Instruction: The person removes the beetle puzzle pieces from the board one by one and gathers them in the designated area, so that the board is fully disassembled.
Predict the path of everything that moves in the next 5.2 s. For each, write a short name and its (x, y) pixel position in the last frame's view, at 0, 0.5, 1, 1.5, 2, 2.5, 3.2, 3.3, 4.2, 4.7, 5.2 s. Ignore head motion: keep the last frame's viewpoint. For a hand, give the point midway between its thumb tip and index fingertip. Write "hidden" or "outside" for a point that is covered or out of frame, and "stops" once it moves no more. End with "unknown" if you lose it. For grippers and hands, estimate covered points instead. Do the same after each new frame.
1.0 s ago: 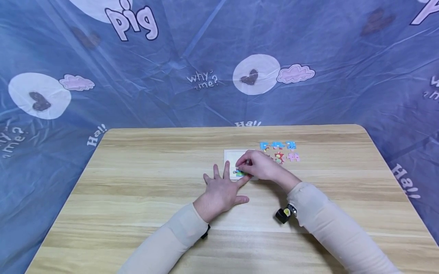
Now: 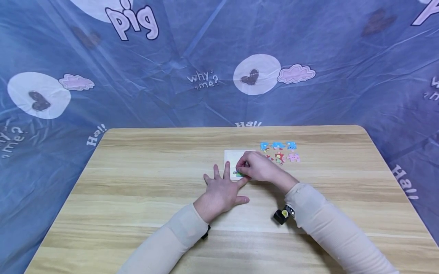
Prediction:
green edge puzzle piece: (239, 174) (238, 172) (238, 171) (238, 171) (246, 168) (258, 166) (279, 169) (280, 170) (281, 174) stops
right hand: (242, 171) (242, 170) (242, 168) (242, 168) (250, 165) (263, 162) (284, 165) (285, 166) (284, 171) stops

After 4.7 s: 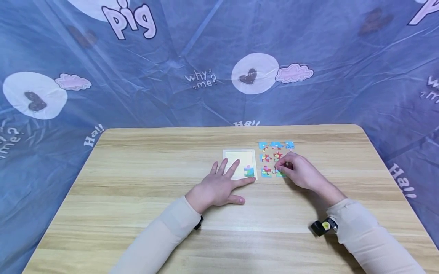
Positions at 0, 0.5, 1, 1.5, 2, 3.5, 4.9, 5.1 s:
blue-green corner puzzle piece: (249, 171) (249, 171) (249, 171) (249, 171) (249, 171) (249, 171) (253, 167) (260, 167)
right hand: (283, 169) (283, 169) (280, 168) (265, 169) (254, 168) (254, 167) (260, 164) (265, 163)

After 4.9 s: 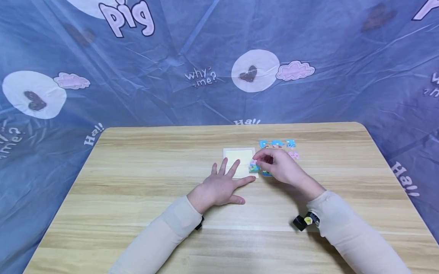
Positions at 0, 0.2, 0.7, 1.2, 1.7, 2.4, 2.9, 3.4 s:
blue-green corner puzzle piece: (254, 167) (261, 167) (274, 165) (285, 165) (293, 167) stops
right hand: (260, 163) (266, 162) (278, 160) (291, 160) (301, 161) stops

